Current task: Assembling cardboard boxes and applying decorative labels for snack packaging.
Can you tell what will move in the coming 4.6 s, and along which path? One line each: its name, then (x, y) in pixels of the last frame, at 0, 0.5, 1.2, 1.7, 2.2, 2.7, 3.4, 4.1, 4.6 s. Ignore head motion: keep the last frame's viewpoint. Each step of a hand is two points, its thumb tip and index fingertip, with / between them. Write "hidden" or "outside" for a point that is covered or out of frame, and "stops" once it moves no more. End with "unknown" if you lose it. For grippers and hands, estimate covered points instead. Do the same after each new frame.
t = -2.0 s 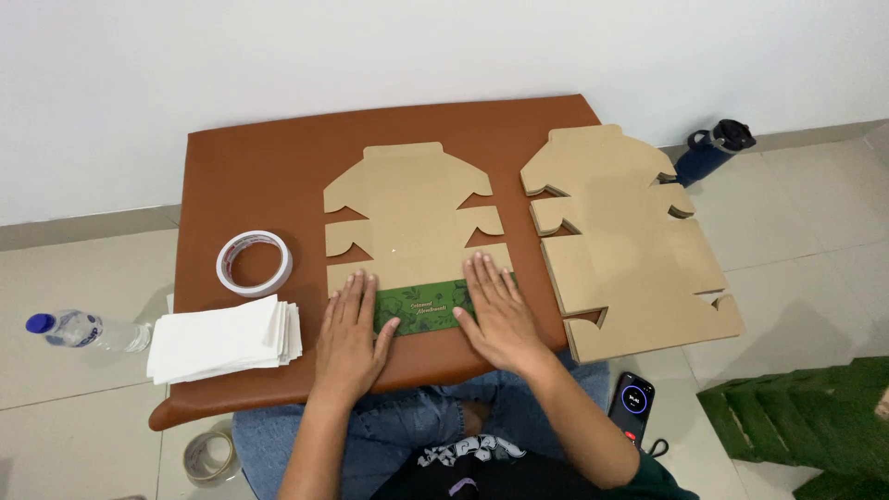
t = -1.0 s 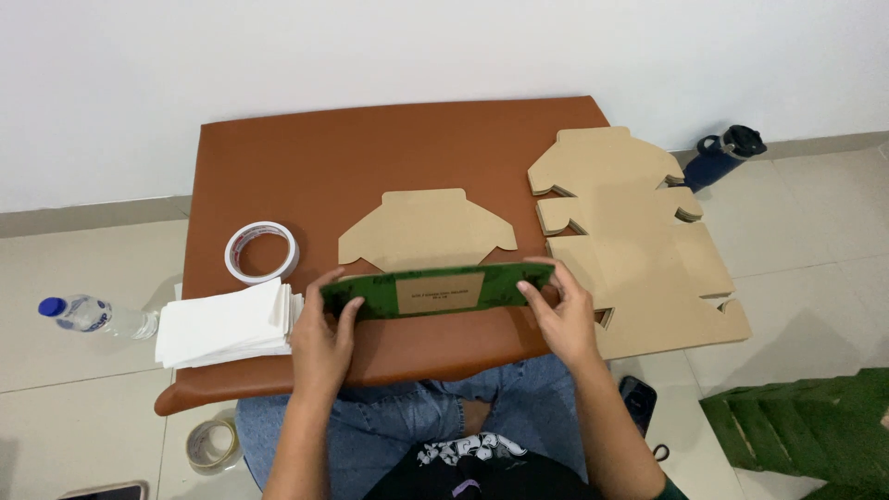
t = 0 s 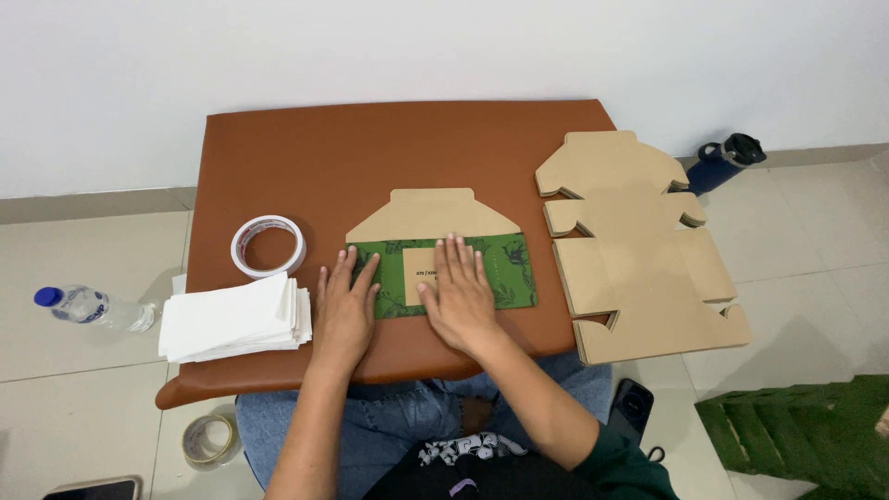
green-printed cardboard box blank: (436, 258) (439, 257) (417, 263) (413, 261) (427, 268) (457, 266) (445, 270) (454, 267) (454, 267)
left hand: (377, 285)/(377, 255) (372, 282)/(367, 252) (409, 347)/(372, 311) (466, 390)/(459, 349) (381, 315)/(339, 281) (366, 312)/(330, 266) (364, 291)/(321, 248) (499, 318)/(460, 256) (457, 268)/(425, 235)
right hand: (421, 280)/(439, 245) (401, 314)/(404, 269) (478, 267)/(475, 238) (420, 319)/(444, 247) (477, 274)/(471, 233) (557, 275)/(544, 232) (469, 310)/(458, 279) (502, 283)/(487, 252) (486, 298)/(474, 270)

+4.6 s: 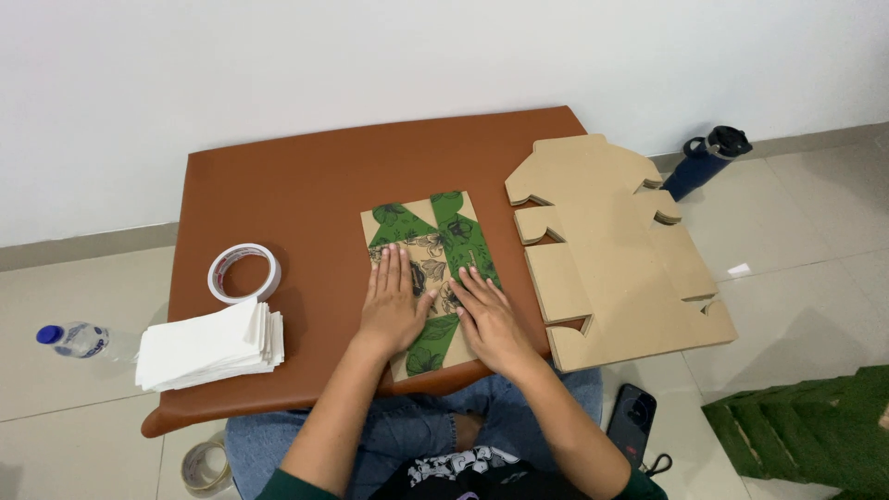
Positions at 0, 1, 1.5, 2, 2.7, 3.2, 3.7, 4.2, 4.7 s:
green-printed cardboard box blank: (431, 282) (429, 283) (425, 279) (437, 256) (414, 265) (415, 271) (418, 268) (417, 271) (411, 277)
left hand: (433, 282)/(402, 252) (424, 275)/(395, 241) (444, 365)/(418, 316) (446, 339)/(423, 291) (349, 344)/(318, 303) (362, 366)/(342, 329) (357, 316)/(332, 279) (349, 310)/(336, 271) (326, 313)/(337, 258)
right hand: (462, 310)/(450, 283) (460, 309)/(448, 282) (446, 309)/(457, 271) (443, 274)/(469, 241) (369, 311)/(365, 287) (368, 380)/(364, 336) (370, 385)/(369, 339) (478, 287)/(480, 259) (518, 296)/(496, 264)

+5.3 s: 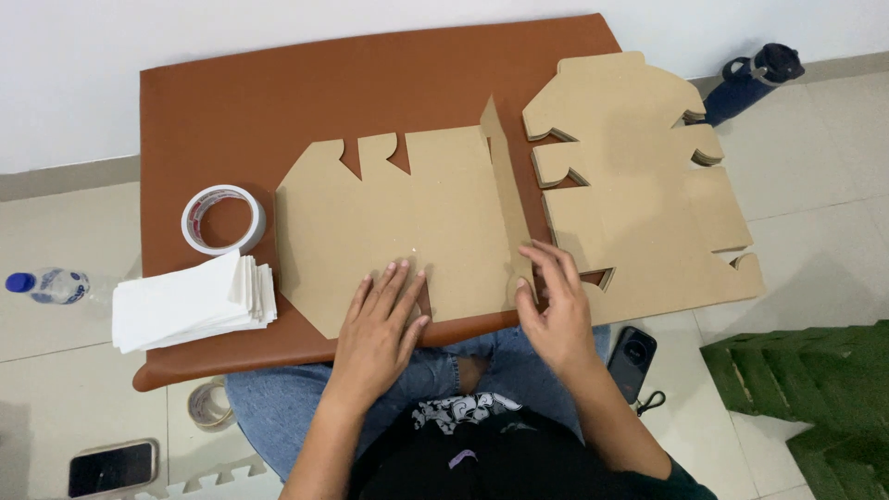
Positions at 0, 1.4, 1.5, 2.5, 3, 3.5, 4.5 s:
left hand: (429, 317)/(426, 272) (492, 302)/(497, 258) (492, 302)/(498, 258) (478, 351)/(454, 276) (422, 269)/(398, 220) (407, 273)/(426, 255) (339, 356)/(332, 358)
right hand: (524, 283)/(517, 248) (523, 258)/(523, 237) (519, 268)/(519, 244) (489, 330)/(477, 287) (487, 264)/(499, 240) (469, 297)/(465, 258) (402, 274)/(407, 253)

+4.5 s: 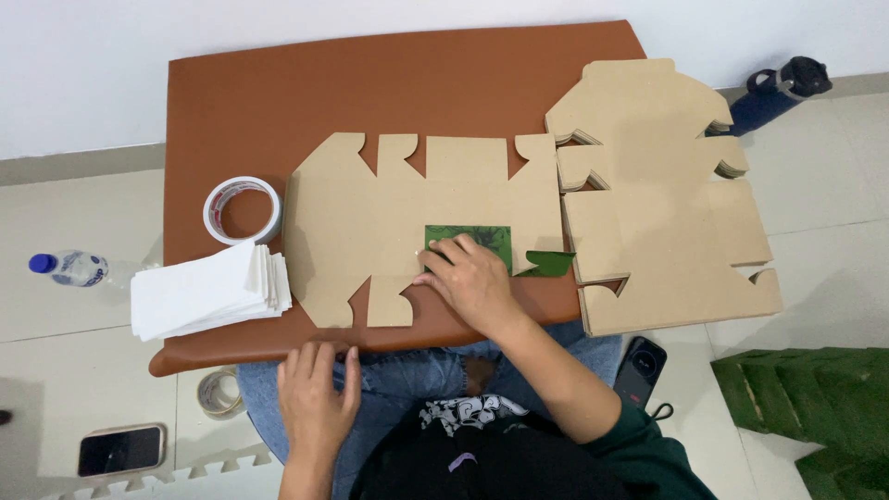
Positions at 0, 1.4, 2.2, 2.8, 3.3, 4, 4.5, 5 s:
green-printed cardboard box blank: (422, 225) (423, 223) (407, 171) (413, 194) (416, 209) (416, 206) (417, 206) (427, 204)
left hand: (350, 354)/(343, 356) (410, 297)/(398, 256) (420, 235)/(367, 203) (380, 203)/(344, 167) (383, 196)/(356, 164) (372, 197)/(351, 147) (349, 185)/(299, 160) (369, 161)/(346, 135)
right hand: (416, 277)/(422, 256) (502, 300)/(493, 265) (462, 277)/(456, 233) (392, 341)/(385, 299) (399, 342)/(376, 318) stops

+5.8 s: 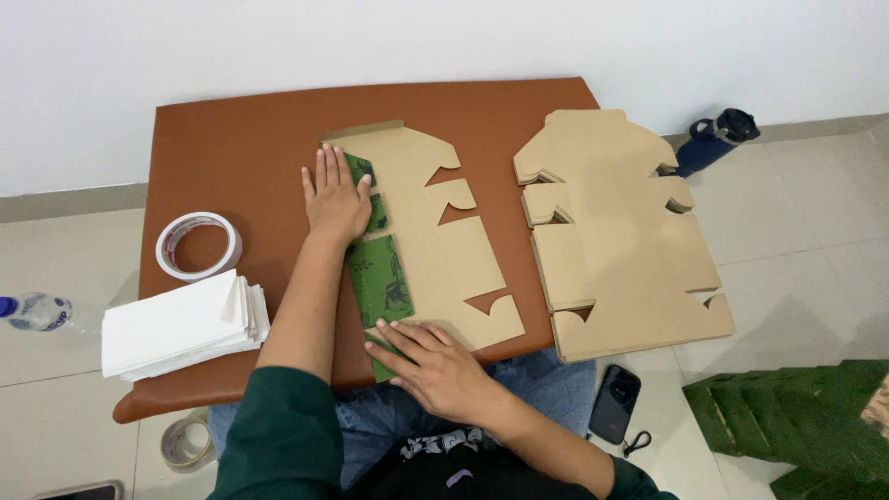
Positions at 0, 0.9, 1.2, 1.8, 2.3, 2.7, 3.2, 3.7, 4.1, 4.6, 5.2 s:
green-printed cardboard box blank: (410, 243) (405, 238) (407, 235) (404, 236) (404, 236) (392, 234) stops
left hand: (363, 176)/(332, 150) (408, 314)/(387, 272) (403, 316)/(382, 273) (426, 329)/(393, 280) (427, 332)/(395, 281) (426, 331)/(397, 275) (428, 330)/(407, 282) stops
right hand: (393, 380)/(370, 344) (475, 349)/(499, 312) (437, 386)/(440, 338) (451, 334)/(453, 301) (439, 341)/(460, 290) (436, 322)/(432, 285) (426, 283)/(422, 252) (419, 258)/(434, 215) (419, 259)/(420, 212) (414, 210)/(409, 186) (426, 203)/(415, 177)

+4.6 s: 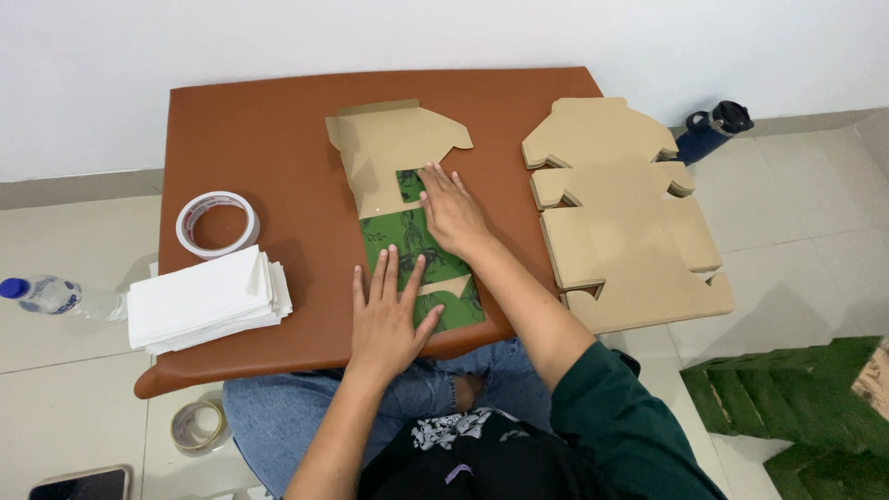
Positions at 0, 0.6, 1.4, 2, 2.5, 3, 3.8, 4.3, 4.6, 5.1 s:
green-printed cardboard box blank: (407, 217) (406, 218) (407, 220) (402, 226) (426, 222) (422, 217) (404, 207) (397, 202) (411, 211) (419, 217)
left hand: (443, 307)/(422, 260) (441, 307)/(422, 260) (442, 309)/(423, 263) (413, 347)/(396, 295) (435, 328)/(457, 304) (429, 259)/(428, 254) (429, 256)/(439, 262) (434, 276)/(441, 277) (415, 281)/(429, 291) (452, 340)/(440, 290)
right hand: (427, 195)/(422, 173) (438, 188)/(427, 163) (413, 134)/(413, 125) (457, 348)/(476, 284) (554, 252)/(570, 216) (491, 319)/(500, 320) (464, 281)/(464, 279) (519, 259)/(488, 235) (552, 254)/(525, 245) (456, 304)/(440, 269)

